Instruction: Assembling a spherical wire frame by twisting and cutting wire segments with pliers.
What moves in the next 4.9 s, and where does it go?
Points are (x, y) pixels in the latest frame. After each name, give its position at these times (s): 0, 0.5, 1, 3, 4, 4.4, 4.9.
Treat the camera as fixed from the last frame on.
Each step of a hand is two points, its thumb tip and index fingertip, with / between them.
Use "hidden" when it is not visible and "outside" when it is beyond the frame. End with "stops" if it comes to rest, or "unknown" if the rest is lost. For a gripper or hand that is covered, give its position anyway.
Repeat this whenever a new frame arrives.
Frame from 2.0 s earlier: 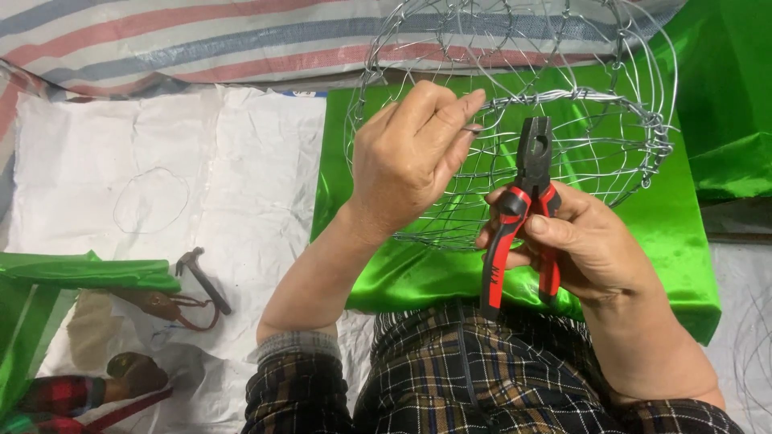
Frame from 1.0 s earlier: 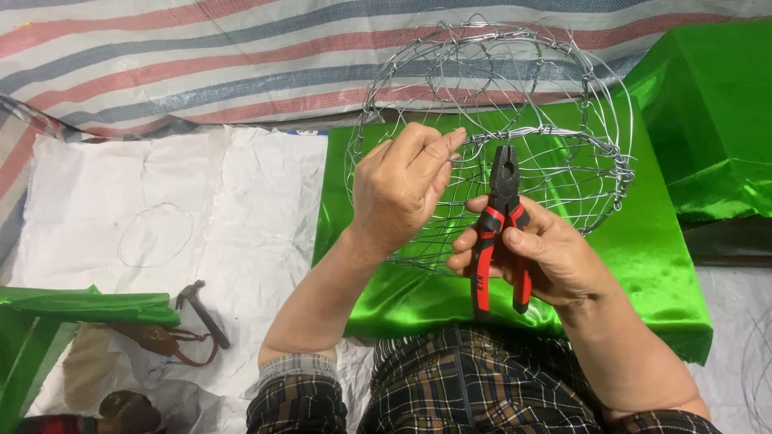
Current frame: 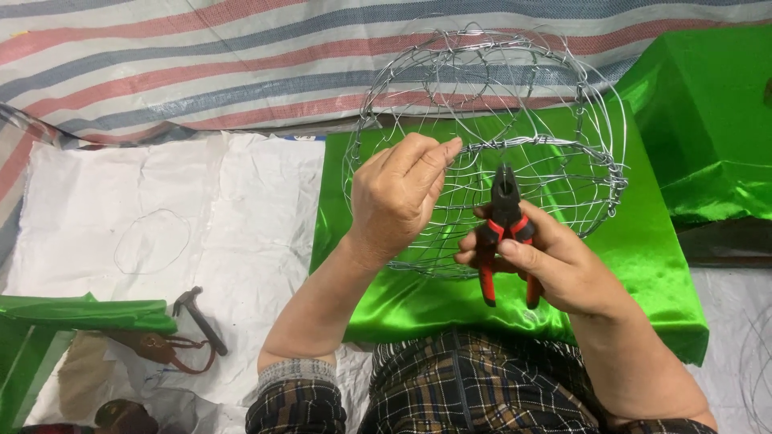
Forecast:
spherical silver wire frame: (485, 154) (484, 157) (484, 157) hidden (478, 164) (467, 167) (484, 155)
red and black pliers: (507, 231) (552, 230) (545, 235) (617, 262) (580, 256) stops
right hand: (501, 243)/(478, 211) (557, 242)/(520, 210) (556, 248)/(528, 225) (612, 272)/(605, 242) (591, 223)/(576, 216) (562, 216)/(559, 214) (549, 228)/(557, 222)

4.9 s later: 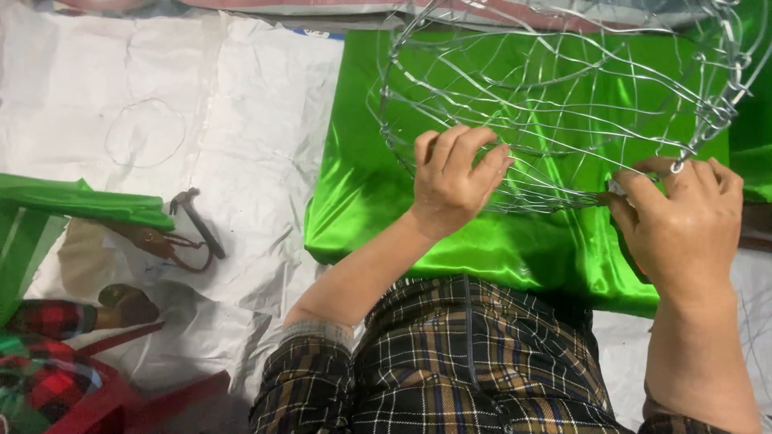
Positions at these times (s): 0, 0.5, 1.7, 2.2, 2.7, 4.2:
spherical silver wire frame: (561, 82) (572, 65) (656, 66) (645, 65) (642, 66) (627, 74)
left hand: (513, 151)/(501, 148) (503, 145)/(503, 137) (490, 41)/outside (460, 55)/(466, 25) (473, 81)/(482, 83) (575, 179)/(569, 158)
right hand: (608, 185)/(624, 180) (612, 177)/(642, 179) (647, 194)/(670, 201) (655, 194)/(672, 201) (657, 194)/(674, 200) unknown

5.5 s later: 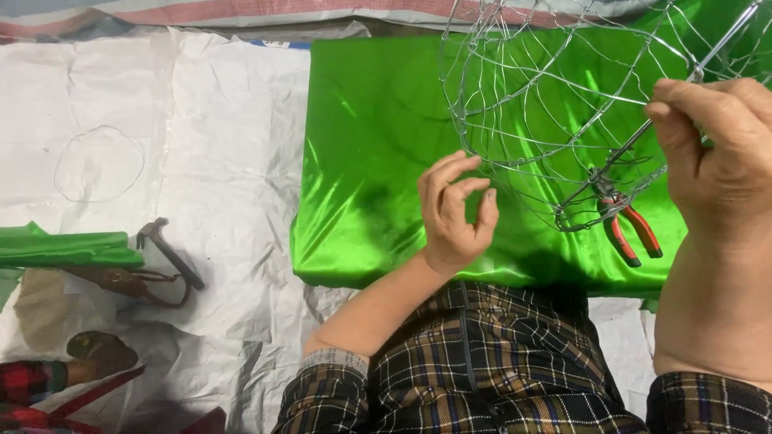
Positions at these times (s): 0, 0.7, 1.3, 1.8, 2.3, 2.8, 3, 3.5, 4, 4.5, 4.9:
spherical silver wire frame: (603, 87) (613, 87) (592, 53) (615, 57) (648, 77) (663, 79) (662, 79) (664, 78) (670, 70) (678, 79) (652, 75)
left hand: (490, 189)/(482, 181) (550, 200)/(558, 172) (549, 182)/(562, 152) (563, 159)/(561, 135) (586, 131)/(590, 117) (555, 132)/(572, 131) (551, 135)/(569, 133) (548, 139)/(567, 137) (547, 137)/(567, 138) (561, 136)/(562, 139) (552, 111)/(549, 117)
right hand: (654, 94)/(664, 85) (662, 86)/(673, 79) (653, 124)/(659, 100) (603, 145)/(614, 122) (569, 172)/(569, 169) (624, 140)/(633, 122) (622, 105)/(620, 92) (617, 109)/(610, 106) (619, 151)/(603, 140) (590, 189)/(590, 172) (591, 257)/(622, 220)

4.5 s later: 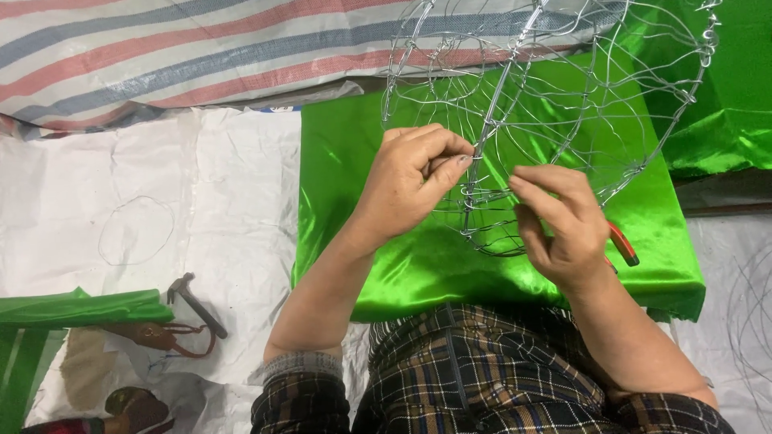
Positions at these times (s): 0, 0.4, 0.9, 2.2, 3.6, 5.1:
spherical silver wire frame: (545, 102) (532, 101) (534, 98) (491, 115) (490, 131) (502, 133)
red and black pliers: (612, 235) (612, 235) (616, 226) (571, 225) (523, 218) (518, 229)
left hand: (468, 158)/(473, 160) (463, 139)/(463, 144) (464, 118)/(464, 123) (455, 185)/(460, 181) (467, 206)/(467, 211) (471, 203)/(477, 195)
right hand: (525, 199)/(516, 184) (574, 265)/(596, 226) (610, 251)/(613, 238) (586, 260)/(561, 212) (587, 245)/(572, 206) (580, 229)/(532, 191)

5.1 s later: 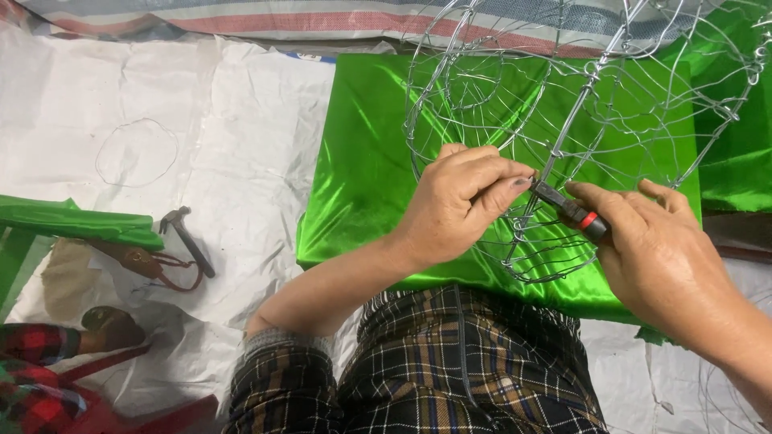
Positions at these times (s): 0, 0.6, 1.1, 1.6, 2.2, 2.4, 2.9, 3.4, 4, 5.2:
spherical silver wire frame: (579, 118) (577, 113) (587, 113) (573, 111) (569, 96) (570, 97) (562, 110) (556, 110) (565, 110) (569, 113)
red and black pliers: (585, 219) (588, 212) (581, 222) (564, 234) (563, 233) (561, 236) (574, 230) (578, 213) stops
left hand: (525, 186)/(531, 179) (528, 181)/(534, 169) (533, 176)/(537, 166) (517, 178)/(535, 152) stops
right hand: (615, 236)/(577, 189) (624, 242)/(601, 173) (605, 264)/(571, 204) (591, 281)/(571, 199) (582, 286)/(547, 198) (585, 290)/(557, 198) (619, 283)/(569, 199) (637, 249)/(584, 180) (615, 257)/(573, 181) (603, 255)/(564, 179)

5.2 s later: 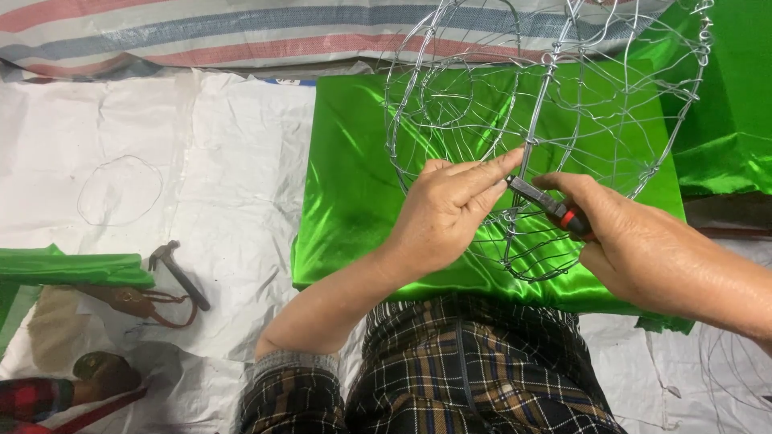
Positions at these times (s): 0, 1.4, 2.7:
red and black pliers: (564, 216) (657, 223) (616, 234)
left hand: (502, 191)/(517, 153) (420, 159)/(410, 164) (378, 90)/(387, 86)
right hand: (592, 249)/(546, 180) (641, 244)/(631, 202) (673, 146)/(688, 120)

